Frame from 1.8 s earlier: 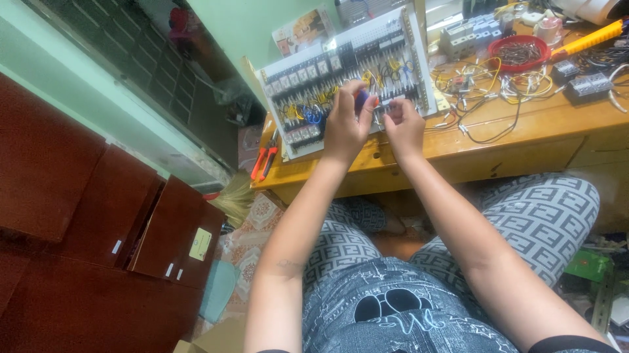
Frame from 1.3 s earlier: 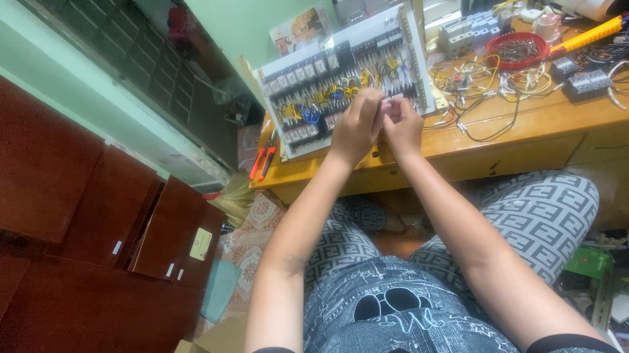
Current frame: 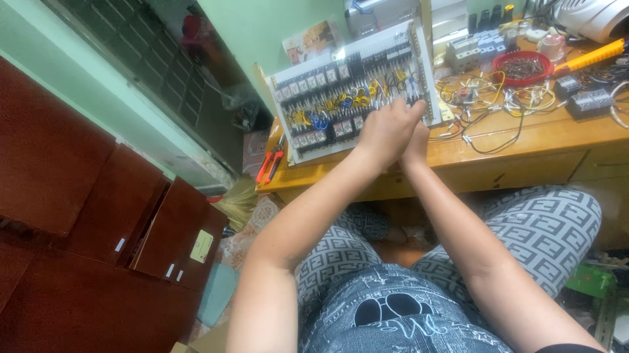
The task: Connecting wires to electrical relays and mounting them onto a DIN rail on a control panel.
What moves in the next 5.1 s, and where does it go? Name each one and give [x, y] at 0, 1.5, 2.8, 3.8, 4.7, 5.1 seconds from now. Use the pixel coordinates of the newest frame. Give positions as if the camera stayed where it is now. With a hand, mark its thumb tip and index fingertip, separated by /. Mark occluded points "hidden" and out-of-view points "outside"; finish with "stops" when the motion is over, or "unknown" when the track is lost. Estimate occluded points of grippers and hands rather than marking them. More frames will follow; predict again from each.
left hand: [415, 116]/[419, 107] [398, 127]/[407, 115] [323, 226]/[324, 225] stops
right hand: [387, 123]/[394, 118] [389, 125]/[395, 111] [384, 132]/[386, 130] [389, 125]/[389, 126] stops

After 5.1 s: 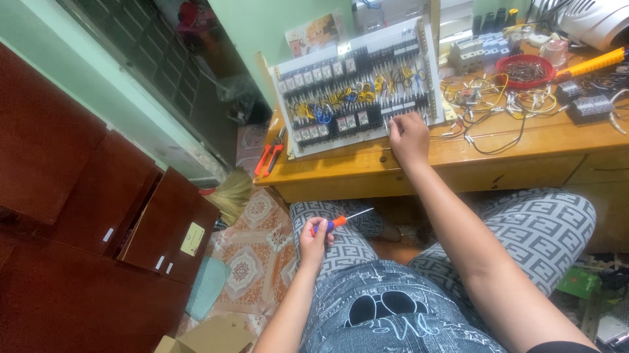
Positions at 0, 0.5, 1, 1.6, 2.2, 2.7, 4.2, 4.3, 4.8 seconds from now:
orange and purple screwdriver: [339, 222] [339, 222] [339, 222] [339, 223] [338, 222] [339, 222] [342, 159] [347, 138] [379, 118]
left hand: [324, 221]/[324, 221] [324, 221]/[324, 221] [324, 221]/[324, 222] [324, 222]/[324, 222] [322, 223]/[322, 222] [323, 223]/[322, 223] [333, 163]/[319, 150] [339, 145]/[329, 130] [376, 124]/[379, 111]

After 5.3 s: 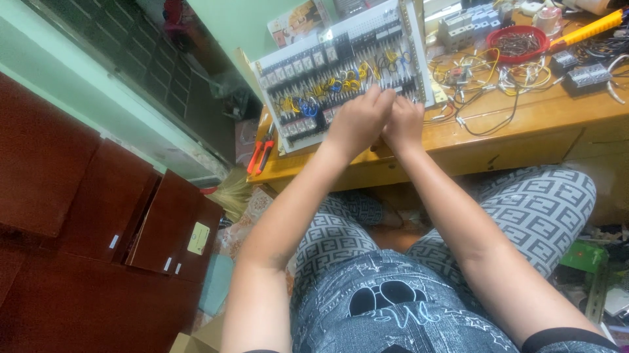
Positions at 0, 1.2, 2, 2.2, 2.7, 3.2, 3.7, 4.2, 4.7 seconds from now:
left hand: [385, 106]/[388, 102] [385, 95]/[378, 87] [384, 93]/[380, 74] [379, 93]/[382, 63] [377, 91]/[384, 63] [380, 93]/[384, 67] [382, 95]/[385, 68] [381, 95]/[382, 66] [383, 90]/[376, 72]

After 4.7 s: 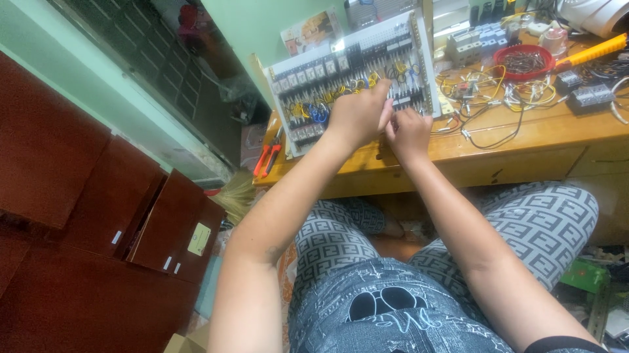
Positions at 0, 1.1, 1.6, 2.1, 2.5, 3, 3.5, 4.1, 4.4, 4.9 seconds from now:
left hand: [393, 106]/[387, 87] [392, 112]/[399, 80] [387, 110]/[394, 82] [388, 110]/[400, 81] [388, 112]/[402, 85] [391, 110]/[402, 81] [398, 111]/[397, 77] [406, 103]/[394, 80] [391, 106]/[397, 86] [383, 111]/[398, 88]

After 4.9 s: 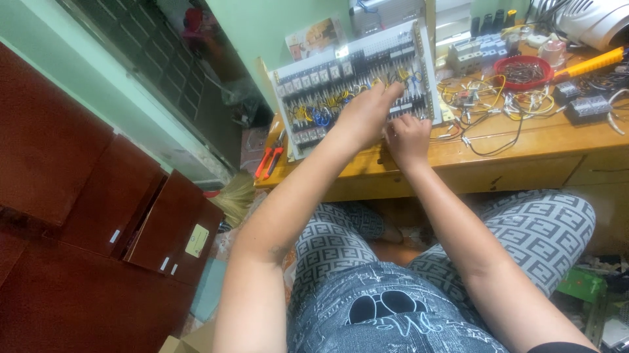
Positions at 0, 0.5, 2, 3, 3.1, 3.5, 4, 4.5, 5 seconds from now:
left hand: [384, 117]/[399, 94] [385, 114]/[412, 96] [264, 143]/[271, 139] [282, 139]/[276, 134] [282, 139]/[275, 134] [278, 143]/[273, 138] stops
right hand: [393, 127]/[391, 128] [393, 128]/[392, 129] [406, 114]/[423, 95] [443, 104]/[447, 96] [435, 104]/[444, 97] [372, 125]/[407, 84] [375, 136]/[410, 82] [377, 135]/[416, 86] [378, 133]/[418, 83]

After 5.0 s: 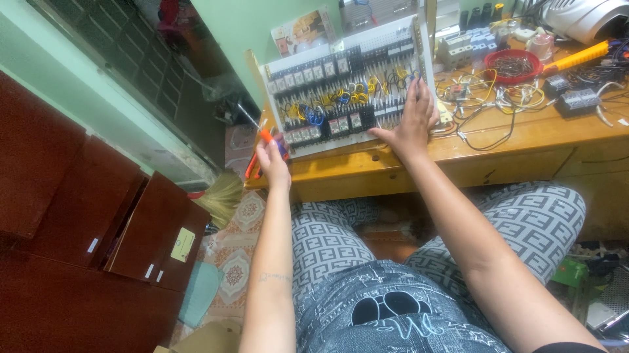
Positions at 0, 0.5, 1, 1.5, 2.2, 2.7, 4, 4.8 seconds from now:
orange and purple screwdriver: [264, 134] [265, 135] [266, 137] [265, 136] [265, 136] [266, 137] [316, 220] [310, 220]
short yellow wire with white ends: hidden hidden hidden [476, 79] [484, 22] [361, 130] [334, 218] [330, 220]
left hand: [271, 141]/[264, 136] [271, 142]/[265, 136] [274, 142]/[267, 137] [271, 142]/[265, 136] [270, 142]/[268, 135] [273, 143]/[265, 137] [334, 212]/[335, 222] [327, 211]/[328, 221]
right hand: [372, 129]/[412, 78] [373, 131]/[410, 82] [409, 96]/[443, 72] [470, 100]/[464, 84] [490, 35]/[486, 27] [347, 144]/[344, 150] [339, 225]/[336, 222] [340, 225]/[336, 222]

